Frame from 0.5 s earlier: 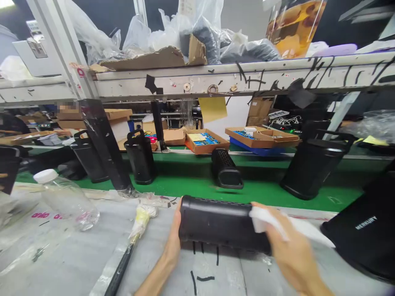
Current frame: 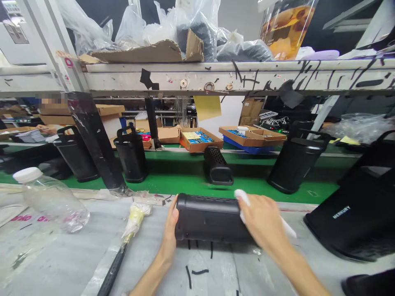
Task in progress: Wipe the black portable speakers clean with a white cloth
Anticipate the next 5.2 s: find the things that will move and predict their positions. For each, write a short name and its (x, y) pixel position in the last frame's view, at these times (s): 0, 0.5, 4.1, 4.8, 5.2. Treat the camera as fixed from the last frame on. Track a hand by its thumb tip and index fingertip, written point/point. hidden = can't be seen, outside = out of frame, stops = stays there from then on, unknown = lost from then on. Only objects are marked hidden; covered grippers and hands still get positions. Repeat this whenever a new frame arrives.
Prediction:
black portable speaker with handle: (216, 220) (230, 224) (236, 263) stops
white cloth: (247, 201) hidden hidden (139, 222) (151, 219)
clear plastic bottle with white cap: (52, 202) (52, 202) (52, 202) (76, 212) (71, 208)

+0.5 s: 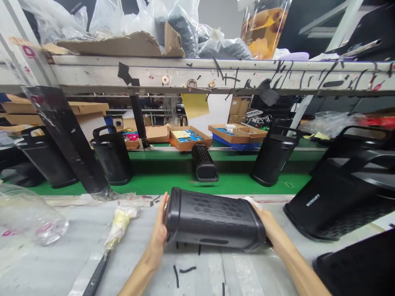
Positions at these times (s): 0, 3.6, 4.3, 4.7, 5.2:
black portable speaker with handle: (215, 220) (219, 258) stops
white cloth: hidden hidden (121, 226) (134, 222) (136, 218)
clear plastic bottle with white cap: (30, 216) (30, 216) (46, 222) (37, 219) (81, 214)
left hand: (163, 221)/(166, 198) (35, 230)/outside (51, 217)/(73, 201) (42, 212)/(78, 201) (75, 214)/(79, 194)

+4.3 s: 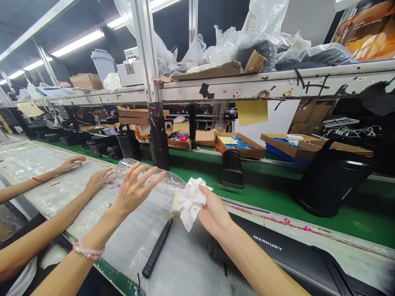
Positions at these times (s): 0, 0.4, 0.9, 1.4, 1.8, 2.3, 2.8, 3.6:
black portable speaker with handle: (281, 259) (281, 259) (281, 259) (281, 259) (281, 259) (275, 256) (276, 256) (273, 253)
white cloth: (190, 201) (198, 203) (200, 200) (248, 226) (234, 239) (234, 235) (244, 236) (239, 234)
clear plastic bottle with white cap: (151, 183) (154, 178) (165, 185) (146, 173) (151, 172) stops
left hand: (151, 181)/(162, 175) (152, 176)/(170, 175) (159, 184)/(163, 171) (157, 179)/(133, 169) (226, 272)/(219, 207) (223, 274)/(221, 211) (225, 271)/(222, 209) (224, 270)/(223, 209)
right hand: (197, 186)/(192, 183) (202, 192)/(196, 187) (210, 190)/(204, 185) (265, 234)/(249, 214) (260, 262)/(227, 240) (247, 259)/(228, 247) (262, 251)/(243, 235) (250, 256)/(229, 244)

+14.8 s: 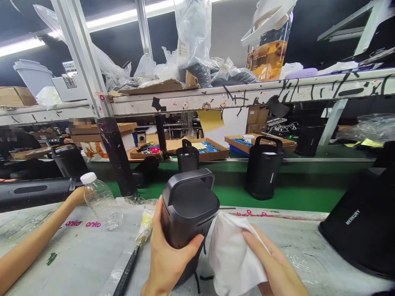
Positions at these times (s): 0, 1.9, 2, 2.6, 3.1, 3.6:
black portable speaker with handle: (185, 226) hidden hidden (243, 229) (227, 223) (221, 212)
white cloth: (233, 253) (324, 226) (354, 202) (268, 169) (232, 173) (258, 216)
right hand: (244, 226)/(232, 219) (340, 216)/(312, 212) (341, 212)/(308, 188) (266, 150)/(253, 166) (232, 188)/(222, 181) (264, 219)/(252, 204)

